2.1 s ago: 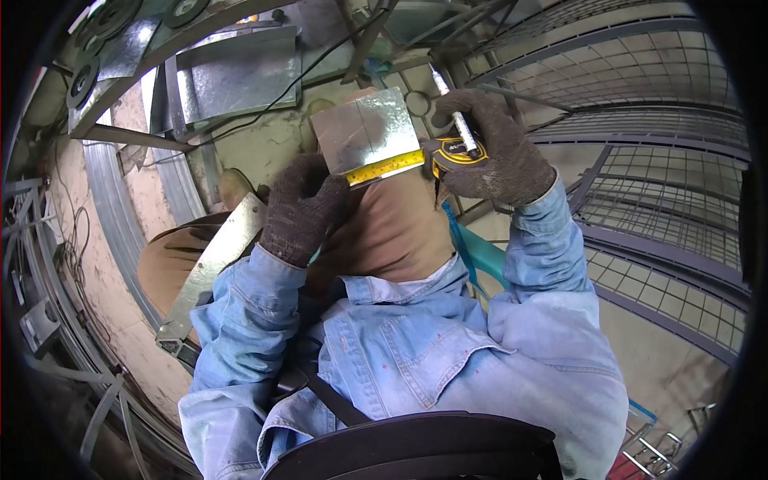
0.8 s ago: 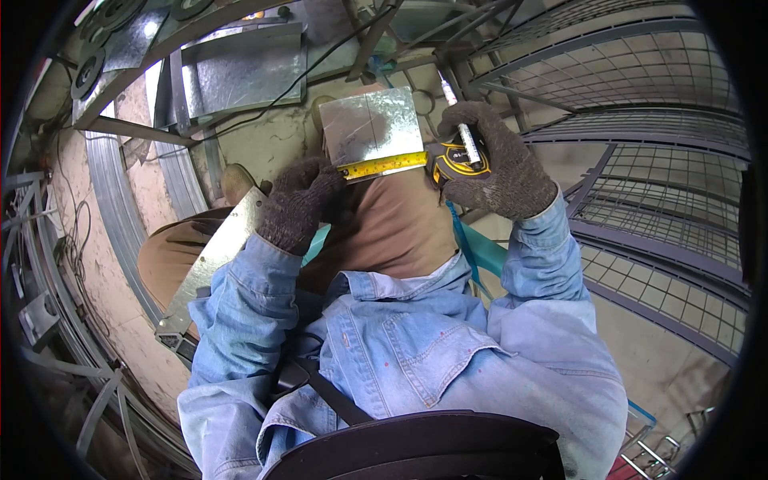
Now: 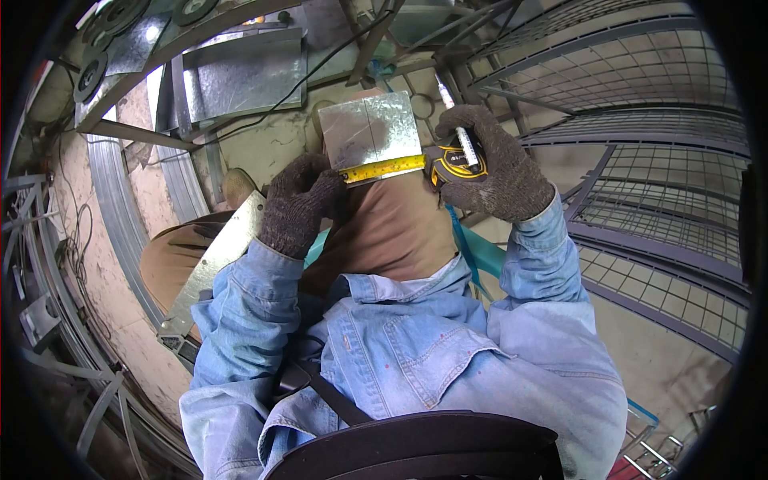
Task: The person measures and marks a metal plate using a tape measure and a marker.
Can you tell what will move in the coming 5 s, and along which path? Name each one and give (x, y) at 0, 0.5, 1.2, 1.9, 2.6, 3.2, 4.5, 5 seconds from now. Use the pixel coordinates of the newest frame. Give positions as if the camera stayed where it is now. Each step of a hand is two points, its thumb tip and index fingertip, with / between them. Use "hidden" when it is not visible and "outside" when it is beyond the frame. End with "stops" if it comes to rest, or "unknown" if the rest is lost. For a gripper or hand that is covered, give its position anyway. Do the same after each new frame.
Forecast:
square metal plate: (371, 134) (371, 136) (371, 140) (361, 135) (367, 135) (360, 133) (346, 128) (348, 131)
yellow and black tape measure: (455, 163) (471, 148) (456, 113) (436, 123) (456, 146) (449, 154) (432, 159) (431, 158)
white marker pen: (457, 124) (473, 104) (456, 68) (424, 91) (447, 119) (438, 126) (429, 130) (441, 125)
left hand: (334, 171)/(335, 176) (330, 174)/(330, 177) (319, 158)/(317, 159) (325, 168)/(323, 173) (347, 183)/(347, 184) (344, 178)/(343, 181) (327, 176)/(329, 181) (325, 172)/(326, 185)
right hand: (438, 183)/(446, 122) (453, 161)/(462, 101) (443, 120)/(448, 66) (428, 134)/(417, 96) (448, 163)/(438, 128) (446, 176)/(431, 132) (419, 179)/(418, 131) (428, 167)/(430, 127)

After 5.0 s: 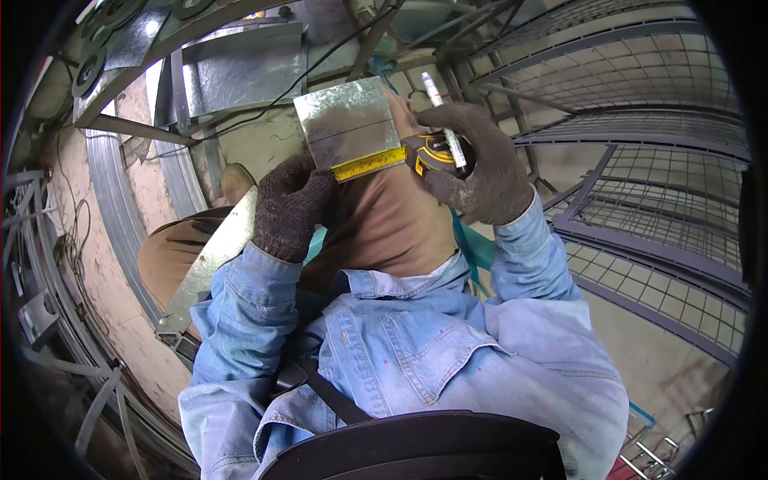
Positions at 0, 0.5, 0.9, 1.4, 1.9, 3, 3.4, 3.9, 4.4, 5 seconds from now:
square metal plate: (349, 126) (350, 126) (350, 127) (351, 127) (350, 126) (349, 127) (348, 127) (348, 129) (348, 132) (375, 154)
yellow and black tape measure: (433, 155) (430, 154) (431, 156) (435, 153) (431, 152) (430, 153) (430, 152) (431, 151) (431, 156) (453, 187)
white marker pen: (444, 121) (454, 198) (448, 206) (437, 213) (426, 217) (421, 215) (421, 215) (421, 213) (433, 213) (471, 188)
right hand: (430, 164)/(433, 124) (430, 203)/(435, 185) (423, 206)/(426, 188) (410, 209)/(408, 190) (402, 213)/(401, 189) (398, 209)/(399, 188) (399, 211)/(399, 184) (398, 202)/(398, 188) (400, 205)/(404, 183) (440, 192)/(447, 155)

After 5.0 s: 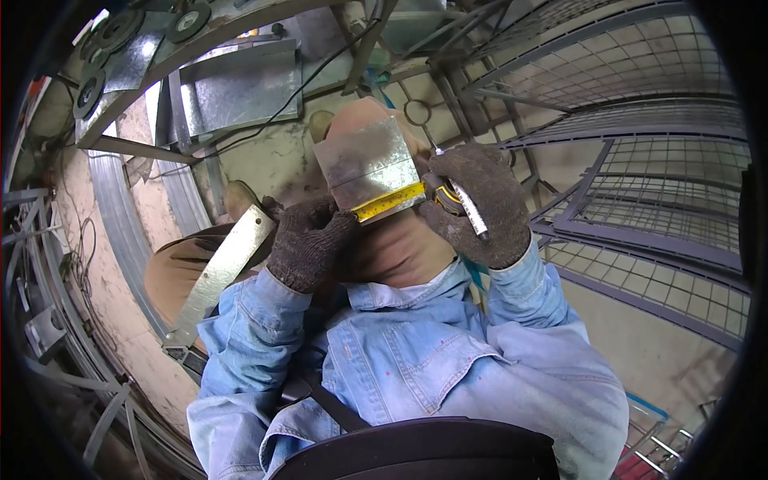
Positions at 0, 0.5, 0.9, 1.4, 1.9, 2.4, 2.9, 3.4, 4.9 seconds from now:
square metal plate: (368, 167) (370, 174) (368, 175) (372, 176) (376, 177) (377, 176) (370, 184) (362, 192) (362, 196)
yellow and black tape measure: (445, 194) (457, 182) (452, 172) (447, 168) (436, 126) (431, 120) (416, 133) (410, 151) (405, 142)
white marker pen: (462, 194) (474, 183) (469, 174) (464, 168) (456, 129) (447, 123) (432, 134) (424, 150) (424, 179)
left hand: (349, 217)/(348, 221) (344, 210)/(346, 219) (337, 203)/(337, 213) (348, 218)/(343, 230) (315, 173)/(315, 175) (321, 147)/(322, 150) (318, 153)/(322, 143) (311, 159)/(314, 151) (311, 161)/(313, 153)
right hand: (433, 200)/(436, 164) (444, 192)/(445, 152) (439, 184)/(444, 145) (439, 181)/(440, 139) (423, 142)/(427, 98) (413, 137)/(423, 91) (399, 151)/(409, 105) (387, 172)/(405, 121) (387, 182)/(386, 153)

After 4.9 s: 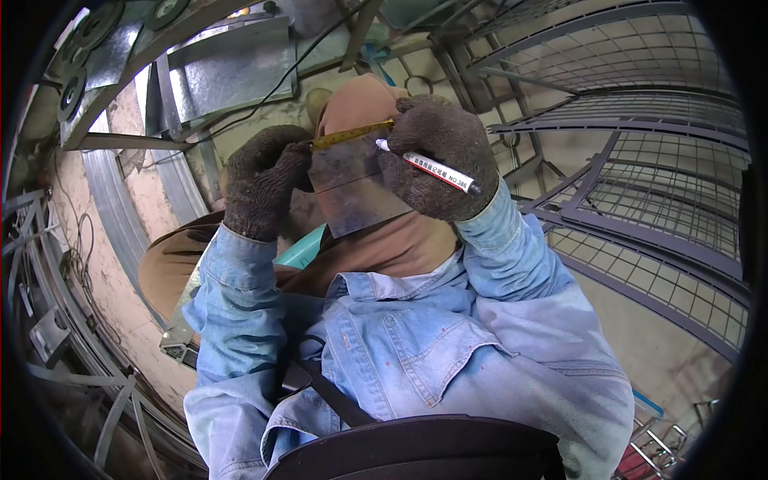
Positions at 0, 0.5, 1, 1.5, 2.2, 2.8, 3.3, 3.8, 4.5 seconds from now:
square metal plate: (359, 184) (357, 184) (357, 185) (356, 185) (356, 185) (361, 185) (369, 185) (383, 186) (374, 128)
yellow and black tape measure: (406, 125) (405, 123) (405, 124) (404, 124) (404, 124) (417, 142) (416, 167) (433, 278) (432, 276)
white marker pen: (427, 167) (420, 165) (416, 164) (417, 165) (417, 166) (436, 142) (449, 183) (472, 275) (468, 133)
left hand: (303, 148)/(305, 138) (301, 146)/(305, 138) (301, 148)/(305, 138) (302, 147)/(305, 137) (302, 147)/(306, 138) (327, 165)/(314, 141) (340, 177)/(322, 165) (346, 197)/(342, 186) (125, 280)/(107, 269)
right hand: (386, 170)/(385, 138) (382, 163)/(390, 145) (383, 165)/(384, 137) (382, 163)/(381, 136) (381, 160)/(384, 143) (395, 166)/(416, 105) (402, 194)/(414, 136) (430, 279)/(445, 241) (423, 147)/(442, 93)

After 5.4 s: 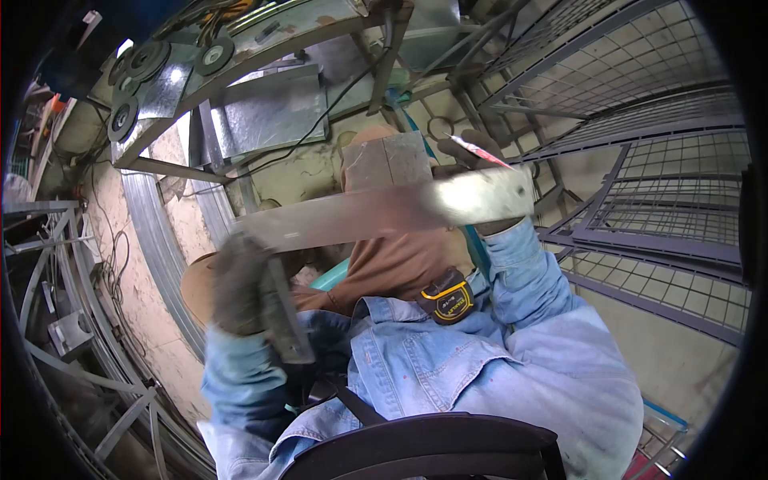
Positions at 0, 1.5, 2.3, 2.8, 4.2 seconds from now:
square metal plate: (388, 172) (376, 184) stops
white marker pen: (480, 154) (424, 178) (440, 174) stops
steel try square: (354, 217) (362, 194) (369, 190) stops
left hand: (251, 242)/(259, 226) (330, 198)/(332, 191) stops
right hand: (488, 165)/(466, 138) (413, 214)/(398, 148) (425, 207)/(414, 140) stops

